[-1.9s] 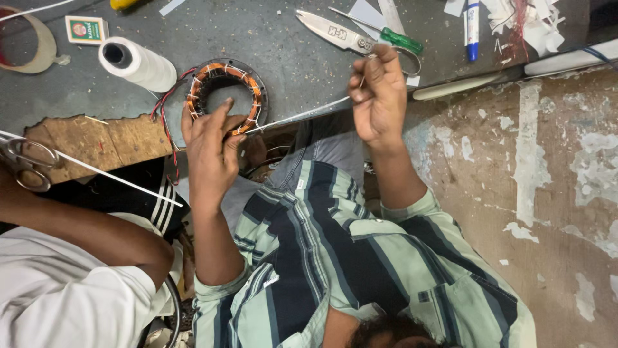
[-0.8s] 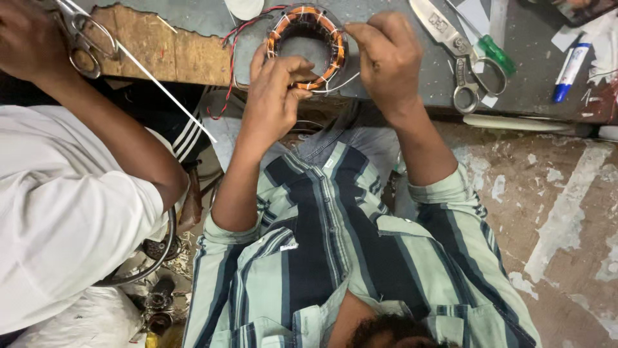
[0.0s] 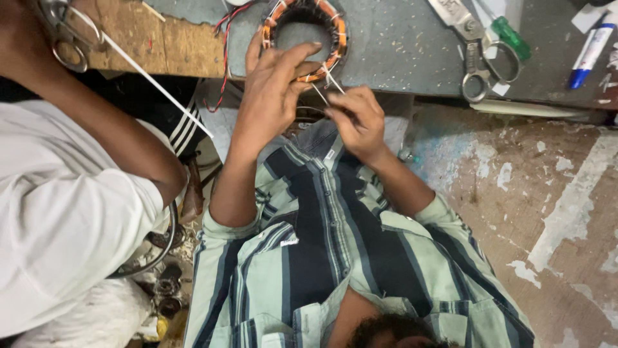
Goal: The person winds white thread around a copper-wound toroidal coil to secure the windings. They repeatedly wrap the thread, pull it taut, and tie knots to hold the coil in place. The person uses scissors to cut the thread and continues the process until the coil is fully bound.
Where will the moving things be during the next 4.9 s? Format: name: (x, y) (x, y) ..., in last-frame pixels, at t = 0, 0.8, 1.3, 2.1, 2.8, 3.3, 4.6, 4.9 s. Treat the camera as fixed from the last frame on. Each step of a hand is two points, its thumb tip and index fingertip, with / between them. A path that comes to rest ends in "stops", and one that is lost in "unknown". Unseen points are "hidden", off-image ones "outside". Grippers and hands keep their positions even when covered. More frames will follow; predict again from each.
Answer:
copper-wound toroidal coil: (305, 41) (303, 42) (302, 43) (295, 41) (293, 24) stops
length of white thread: (332, 82) (316, 95) (347, 104) (335, 95) (327, 99) (321, 78) (327, 90) (314, 97)
left hand: (304, 81)/(312, 45) (291, 92)/(311, 70) (300, 88)/(311, 70) (316, 89)/(309, 78) (318, 101)/(326, 81) (311, 83)/(308, 72) (315, 87)/(319, 69) (315, 87)/(318, 72)
right hand: (318, 112)/(321, 103) (325, 115)/(330, 111) (368, 132)/(368, 141) (374, 119)/(364, 125) (350, 149)/(348, 148) (337, 81)/(339, 79) (337, 96)/(338, 93) (360, 66)/(345, 74)

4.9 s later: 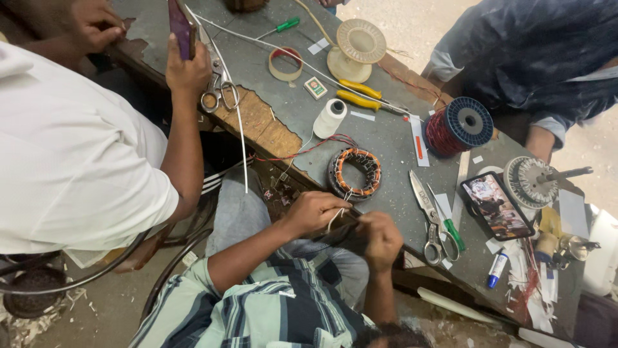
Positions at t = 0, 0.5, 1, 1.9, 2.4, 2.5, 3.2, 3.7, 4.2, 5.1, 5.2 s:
copper-wound toroidal coil: (355, 174) (355, 174) (355, 174) (367, 167) stops
length of white thread: (337, 216) (340, 212) (349, 194) (359, 192) (360, 195) (364, 195) (369, 203) (356, 198) (359, 200) (355, 195) (356, 195)
left hand: (341, 210)/(347, 204) (338, 210)/(345, 206) (348, 225)/(358, 217) (347, 192)/(357, 180) (336, 193)/(336, 188) (342, 206)/(344, 200) (351, 209)/(354, 203) (347, 194)/(350, 188) (349, 196)/(355, 189) (349, 195)/(352, 186) (349, 202)/(354, 189)
right hand: (373, 214)/(363, 213) (349, 207)/(350, 201) (347, 211)/(346, 200) (358, 199)/(362, 206) (373, 202)/(379, 213) (380, 200)/(386, 203) (371, 202)/(365, 206) (373, 214)/(365, 217) (360, 218)/(356, 214) (356, 200)/(357, 195) (358, 202)/(353, 197)

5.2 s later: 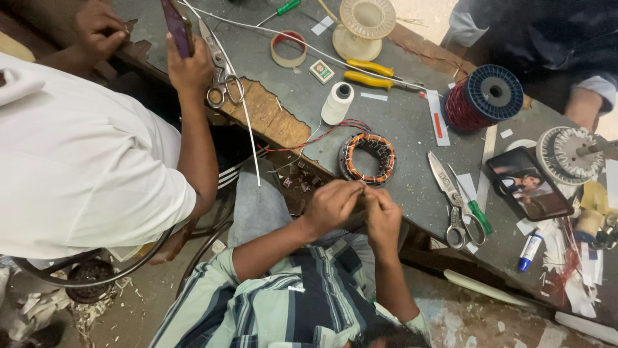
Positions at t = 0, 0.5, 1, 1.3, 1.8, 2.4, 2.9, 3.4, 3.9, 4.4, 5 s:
length of white thread: (364, 186) (360, 184) (370, 194) (378, 193) (366, 190) (351, 185) (338, 181) (340, 181) (344, 180) (346, 179) (353, 201)
large steel scissors: (455, 198) (455, 198) (455, 198) (455, 198) (455, 198) (453, 203) (434, 209) (434, 222) (354, 237) (348, 198) (430, 199)
left hand: (356, 195)/(360, 181) (353, 186)/(353, 170) (350, 201)/(354, 193) (358, 204)/(363, 196) (352, 200)/(354, 194) (359, 203)/(365, 183) (336, 193)/(331, 156) (334, 186)/(335, 177) (339, 179)/(338, 174) (341, 182)/(342, 175) (348, 201)/(351, 197)
right hand: (366, 193)/(361, 188) (362, 191)/(364, 186) (381, 213)/(377, 212) (404, 191)/(394, 195) (360, 202)/(365, 203) (439, 240)/(440, 229) (421, 250)/(431, 234) (432, 257)/(442, 250) (345, 269)/(347, 266) (361, 238)/(334, 228) (424, 233)/(435, 227)

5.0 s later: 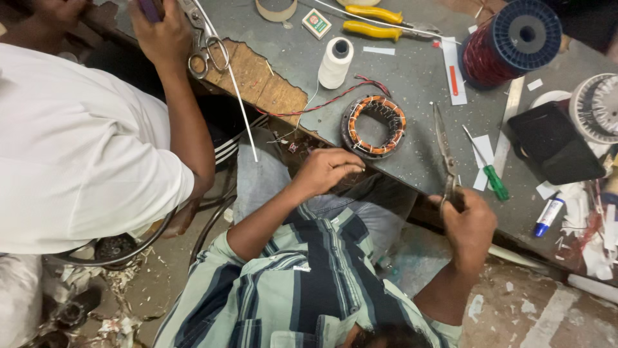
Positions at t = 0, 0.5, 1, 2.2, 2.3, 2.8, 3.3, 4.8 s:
length of white thread: (361, 168) (363, 203) (364, 230) (359, 196) (357, 196) (360, 199) hidden (362, 194)
left hand: (356, 169)/(359, 164) (364, 203)/(372, 198) (356, 231)/(364, 228) (355, 195)/(357, 190) (354, 195)/(358, 190) (355, 204)/(354, 194) (353, 208)/(352, 197) (357, 191)/(356, 185)
right hand: (439, 199)/(452, 193) (361, 202)/(351, 198) (382, 188)/(378, 194) (362, 199)/(362, 194) (361, 200)/(361, 195) (364, 200)/(363, 197) (359, 206)/(361, 206) (367, 198)/(371, 200)

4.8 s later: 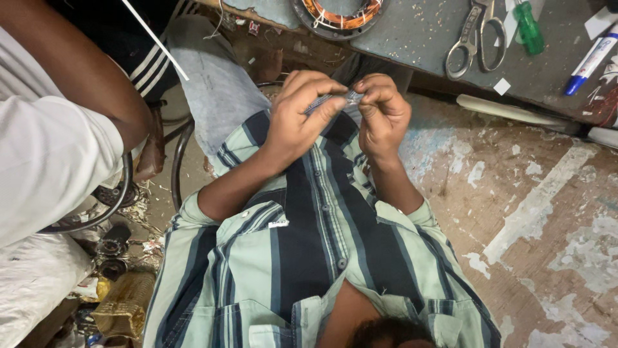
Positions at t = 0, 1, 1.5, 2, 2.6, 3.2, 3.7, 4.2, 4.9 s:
length of white thread: (351, 99) (343, 122) (275, 82) (318, 95) hidden hidden hidden hidden hidden
thin wire needle: hidden (364, 141) hidden hidden hidden (332, 114) (343, 115) (353, 110) (353, 114)
left hand: (340, 101)/(339, 91) (342, 123)/(340, 115) (232, 66)/(225, 61) (311, 98)/(297, 98) (308, 84)/(302, 76) (309, 80)/(296, 74) (321, 94)/(333, 80) (359, 111)/(357, 95) (355, 113)/(357, 103)
right hand: (360, 103)/(365, 104) (348, 119)/(347, 118) (360, 130)/(359, 127) (359, 120)/(354, 110) (361, 117)/(360, 114) (364, 115)/(363, 109) (382, 102)/(380, 105) (372, 99)/(370, 95) (368, 106)/(369, 102)

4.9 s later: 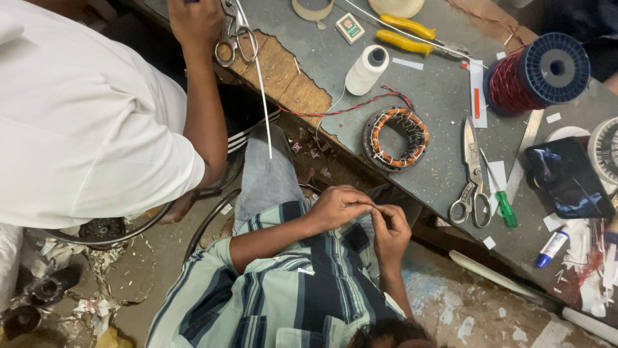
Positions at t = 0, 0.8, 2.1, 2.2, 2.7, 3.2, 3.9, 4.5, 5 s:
thin wire needle: (373, 206) hidden hidden hidden hidden hidden (459, 149) stops
left hand: (368, 209)/(370, 204) (358, 233)/(359, 228) (346, 178)/(347, 173) (346, 179)/(345, 173) (350, 182)/(345, 178) (350, 181)/(340, 180) (348, 186)/(349, 181) (356, 180)/(350, 176) (353, 178)/(353, 171)
right hand: (374, 211)/(376, 209) (450, 177)/(455, 184) (412, 110)/(417, 106) (415, 113)/(421, 107) (419, 112)/(427, 105) (420, 108)/(425, 101) (405, 114)/(402, 110) (406, 118)/(405, 111) (374, 176)/(399, 137)

